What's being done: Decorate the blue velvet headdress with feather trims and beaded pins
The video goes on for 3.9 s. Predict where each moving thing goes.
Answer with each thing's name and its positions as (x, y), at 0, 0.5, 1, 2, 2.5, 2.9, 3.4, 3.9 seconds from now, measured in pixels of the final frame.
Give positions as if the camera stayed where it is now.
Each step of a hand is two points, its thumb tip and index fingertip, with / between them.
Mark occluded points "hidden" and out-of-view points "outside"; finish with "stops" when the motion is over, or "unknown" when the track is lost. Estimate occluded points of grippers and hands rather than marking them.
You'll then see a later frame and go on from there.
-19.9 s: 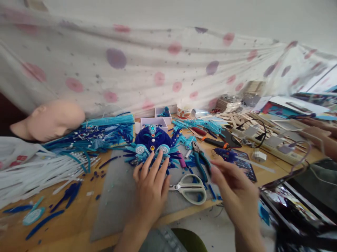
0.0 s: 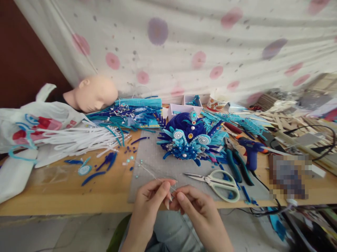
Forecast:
thin wire pins with teal beads: (157, 178) (159, 184) (165, 182) (169, 187) (173, 173) (173, 176) (178, 166) (178, 169)
left hand: (169, 180)/(174, 183) (171, 182)/(173, 185) (178, 184)/(179, 187) (188, 195)/(188, 198) (183, 177)/(178, 173) (182, 175)/(172, 160) (185, 172)/(182, 172) (190, 175)/(184, 164)
right hand: (177, 192)/(171, 202) (180, 198)/(177, 208) (186, 200)/(180, 204) (196, 200)/(191, 210) (200, 191)/(194, 214) (204, 187)/(193, 201) (204, 190)/(195, 205) (201, 191)/(194, 201)

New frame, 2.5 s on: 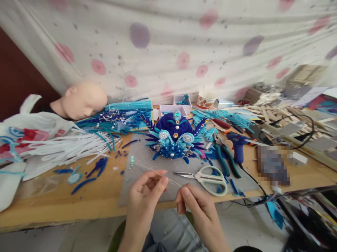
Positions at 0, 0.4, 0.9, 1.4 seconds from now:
thin wire pins with teal beads: (157, 173) (157, 175) (162, 165) (162, 168)
left hand: (166, 176)/(163, 172) (165, 173)/(158, 160) (167, 171)/(166, 171) (172, 173)/(169, 163)
right hand: (183, 188)/(178, 210) (187, 184)/(179, 198) (187, 186)/(180, 201) (185, 188)/(179, 198)

